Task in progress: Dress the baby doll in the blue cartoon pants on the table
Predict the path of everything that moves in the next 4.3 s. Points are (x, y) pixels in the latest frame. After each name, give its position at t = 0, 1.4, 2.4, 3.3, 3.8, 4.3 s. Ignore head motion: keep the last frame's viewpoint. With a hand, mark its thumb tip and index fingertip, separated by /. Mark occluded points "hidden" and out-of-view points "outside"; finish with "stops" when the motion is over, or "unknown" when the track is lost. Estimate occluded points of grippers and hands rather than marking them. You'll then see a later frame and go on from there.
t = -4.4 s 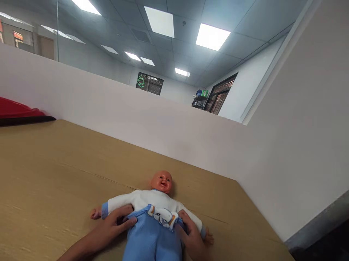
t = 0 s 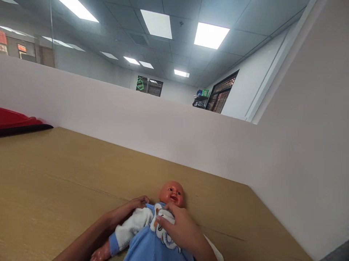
baby doll in white top: (164, 214) (165, 223) (162, 220) (161, 219) (159, 215) (165, 219)
blue cartoon pants: (154, 241) outside outside outside (168, 255) hidden
right hand: (161, 219)/(162, 212) outside/(227, 247) (200, 260)/(191, 256) unknown

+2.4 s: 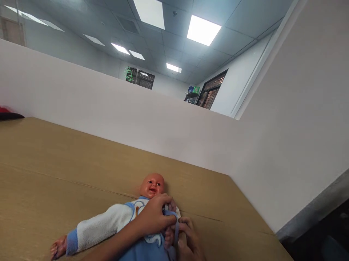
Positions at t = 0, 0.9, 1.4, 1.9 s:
blue cartoon pants: (150, 248) (153, 245) (151, 238) hidden
left hand: (171, 220)/(174, 216) (169, 208)/(171, 207) (164, 197)/(166, 197) (163, 200)/(167, 199)

